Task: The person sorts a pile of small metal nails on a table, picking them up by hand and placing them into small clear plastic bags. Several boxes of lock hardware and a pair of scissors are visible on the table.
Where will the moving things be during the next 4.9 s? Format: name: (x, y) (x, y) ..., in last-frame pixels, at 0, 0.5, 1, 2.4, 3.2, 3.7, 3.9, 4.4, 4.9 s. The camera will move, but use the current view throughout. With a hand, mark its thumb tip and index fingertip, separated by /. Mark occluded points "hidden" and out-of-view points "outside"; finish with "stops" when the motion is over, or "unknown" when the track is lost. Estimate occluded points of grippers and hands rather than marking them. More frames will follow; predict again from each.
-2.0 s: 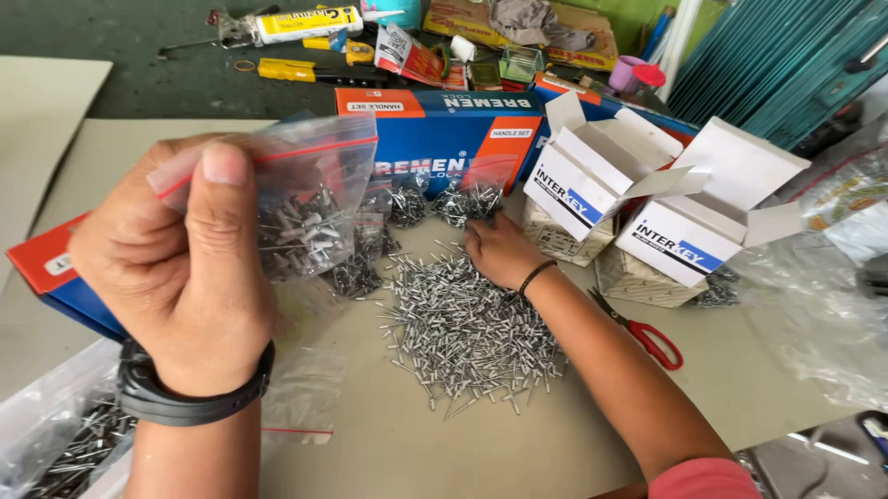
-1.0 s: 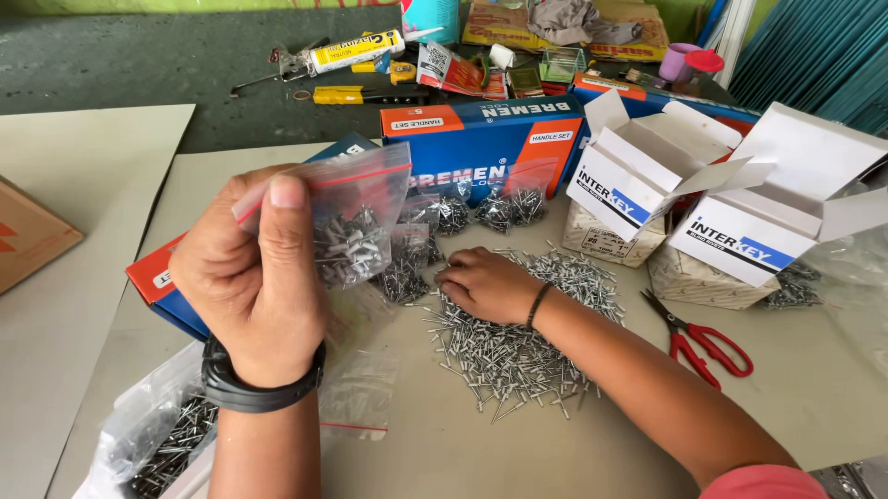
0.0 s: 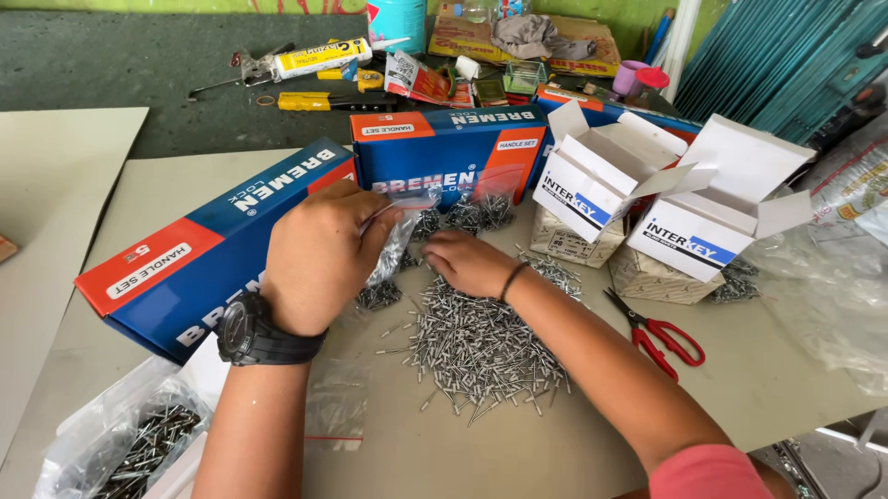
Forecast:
clear zip bag filled with nails: (400, 236) (414, 233) (438, 224) (429, 228) stops
pile of small silver nails: (488, 335) (502, 333) (513, 331) (517, 338) (518, 337) (520, 347) (516, 349) (504, 348) (508, 341)
left hand: (386, 215)/(385, 214) (407, 207)/(404, 208) (432, 204)/(428, 197) (492, 291)/(489, 255) (482, 280)/(491, 253) (490, 297)/(491, 273) (502, 301)/(507, 273) (410, 201)/(435, 181) (418, 202)/(437, 179)
right hand: (429, 256)/(422, 257) (411, 311)/(411, 299) (418, 320)/(422, 312) (497, 255)/(485, 258) (548, 271)/(527, 261) (549, 273)/(529, 263) (545, 276)/(527, 265) (434, 324)/(423, 310) (421, 343)/(428, 341)

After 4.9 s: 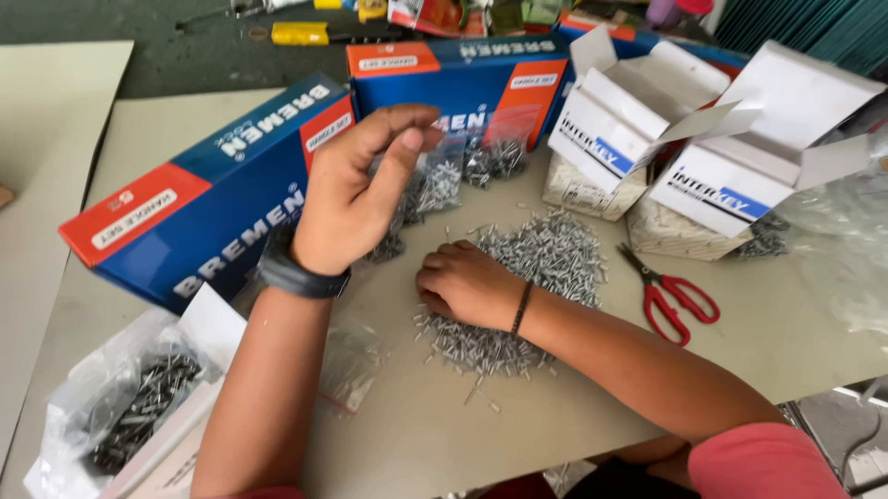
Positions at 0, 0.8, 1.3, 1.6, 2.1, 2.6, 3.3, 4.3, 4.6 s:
small clear zip bag with red seal: (351, 363) (351, 363) (351, 363) (351, 363) (367, 346) (328, 323) (385, 229) (427, 233) (436, 230)
pile of small silver nails: (513, 295) (522, 312) (521, 296) (507, 298) (506, 306) (525, 290) (515, 297) stops
left hand: (413, 141)/(435, 115) (538, 253)/(516, 218) (448, 123)/(476, 86) (463, 225)/(460, 201) (379, 376)/(364, 334) (326, 337)/(331, 333) (366, 235)/(371, 246) (411, 244)/(420, 259) (410, 256)/(422, 270)
right hand: (424, 297)/(431, 294) (538, 236)/(524, 236) (577, 237)/(555, 196) (515, 304)/(506, 271) (456, 229)/(453, 230) (402, 344)/(390, 318) (412, 261)/(410, 253) (466, 221)/(464, 231) (474, 212)/(472, 223)

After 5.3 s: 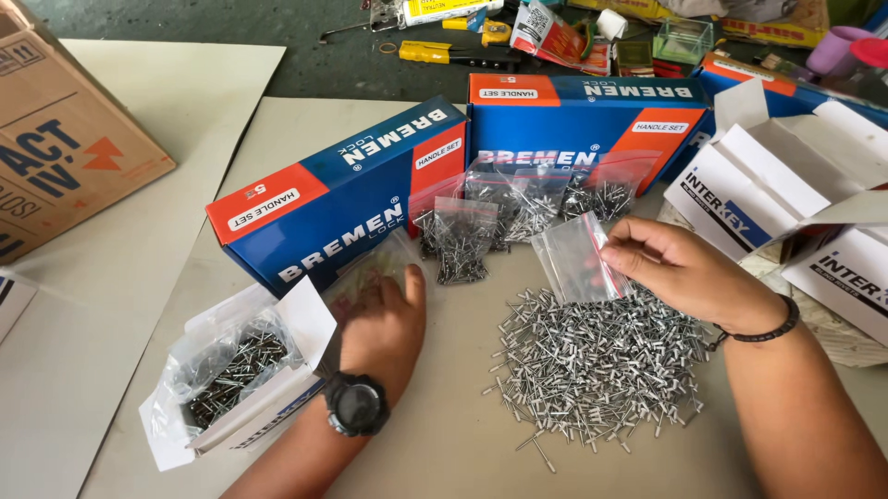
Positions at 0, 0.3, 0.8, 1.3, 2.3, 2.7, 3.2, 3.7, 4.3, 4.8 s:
small clear zip bag with red seal: (577, 259) (590, 261) (548, 279) (526, 280) (529, 239) (531, 235) (524, 233) (511, 247) (517, 237) (529, 274)
pack of plastic bags with red and yellow label: (375, 274) (388, 237) (396, 289) (393, 299) stops
left hand: (396, 302)/(407, 268) (362, 292)/(358, 235) (428, 324)/(431, 289) (561, 323)/(505, 217) (505, 279)/(509, 286) (503, 276)/(491, 269) (513, 275)/(483, 255) (511, 279)/(487, 262) (503, 276)/(488, 260) (502, 283)/(503, 261)
right hand: (607, 253)/(607, 269) (613, 252)/(612, 268) (585, 271)/(586, 285) (529, 294)/(523, 288) (512, 294)/(524, 294) (516, 293)/(522, 282) (520, 282)/(519, 269) (532, 277)/(530, 284) (517, 280)/(514, 272) (531, 273)/(525, 275)

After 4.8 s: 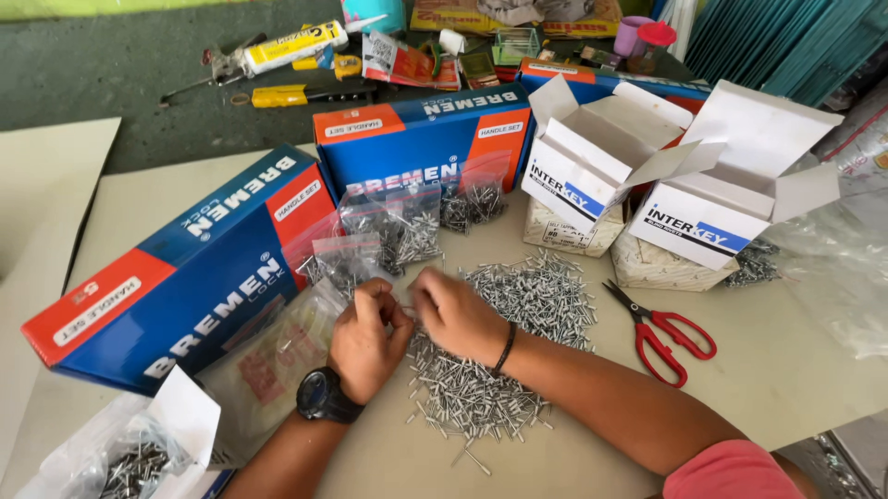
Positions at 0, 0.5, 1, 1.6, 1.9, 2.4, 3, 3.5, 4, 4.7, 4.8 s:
small clear zip bag with red seal: (402, 299) (404, 298) (411, 318) (405, 329) (423, 341) (438, 311) (440, 348) (427, 351) (427, 353) hidden hidden
left hand: (395, 310)/(387, 289) (396, 328)/(394, 279) (408, 323)/(404, 283) (419, 335)/(403, 298) (436, 342)/(419, 303) (417, 329)/(398, 291) (426, 350)/(438, 302) (441, 358)/(431, 294) (446, 367)/(430, 280) (449, 381)/(468, 313) (454, 391)/(460, 309)
right hand: (418, 293)/(413, 296) (418, 293)/(405, 304) (396, 331)/(393, 300) (404, 319)/(404, 306) (403, 351)/(411, 332) (455, 329)/(447, 287) (433, 367)/(428, 343) (435, 351)/(427, 349) (437, 352)/(417, 349) (429, 379)/(403, 334) (432, 369)/(403, 335)

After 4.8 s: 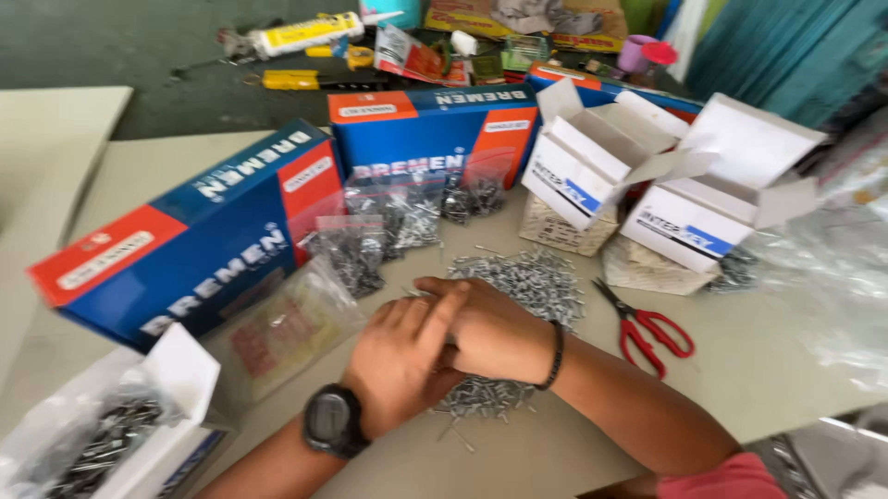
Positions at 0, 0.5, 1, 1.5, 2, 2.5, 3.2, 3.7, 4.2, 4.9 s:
small clear zip bag with red seal: hidden hidden (410, 307) (412, 311) (413, 319) (417, 316) (427, 320) (424, 322) (432, 326) (429, 331)
left hand: (451, 368)/(463, 287) (392, 322)/(398, 243) (434, 326)/(410, 255) (437, 326)/(411, 258) (442, 327)/(409, 259) (427, 333)/(409, 255) (429, 335)/(424, 266) (433, 333)/(434, 282) (445, 343)/(433, 288) (452, 357)/(435, 290)
right hand: (430, 345)/(405, 311) (460, 299)/(447, 274) (478, 303)/(481, 299) (502, 273)/(499, 270) (486, 287)/(476, 283) (462, 287)/(456, 282) (445, 306)/(441, 301) (440, 328)/(434, 324) (449, 319)/(447, 313) (454, 306)/(448, 299)

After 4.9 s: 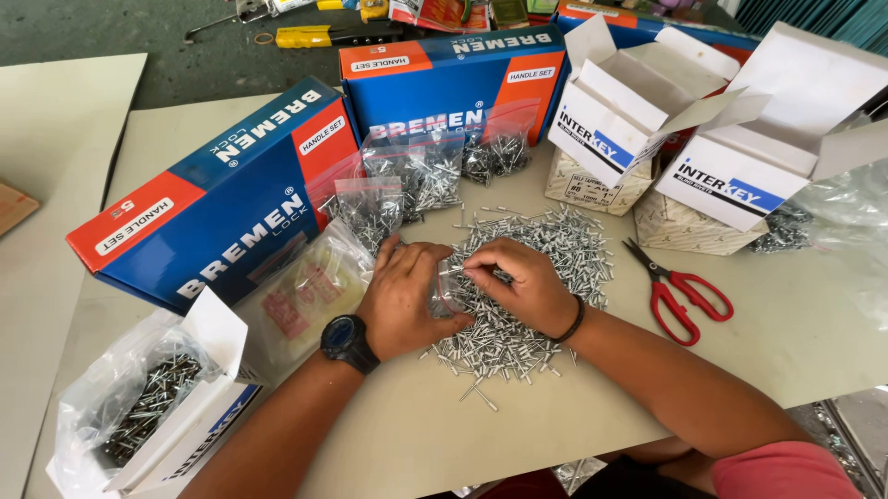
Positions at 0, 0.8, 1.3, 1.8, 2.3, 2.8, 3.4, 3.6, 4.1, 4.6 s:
left hand: (470, 319)/(452, 251) (461, 311)/(444, 269) (452, 312)/(451, 281) (460, 315)/(456, 276) (449, 306)/(469, 289) (448, 312)/(464, 298) (449, 313)/(446, 307) (454, 315)/(448, 309) (449, 324)/(450, 246) (466, 308)/(457, 267)
right hand: (471, 268)/(465, 260) (463, 298)/(451, 295) (459, 292)/(454, 284) (455, 309)/(461, 303) (469, 294)/(468, 292) (466, 291)/(458, 286) (471, 293)/(461, 291) (475, 289)/(463, 287) (468, 289)/(460, 283) (500, 255)/(484, 242)

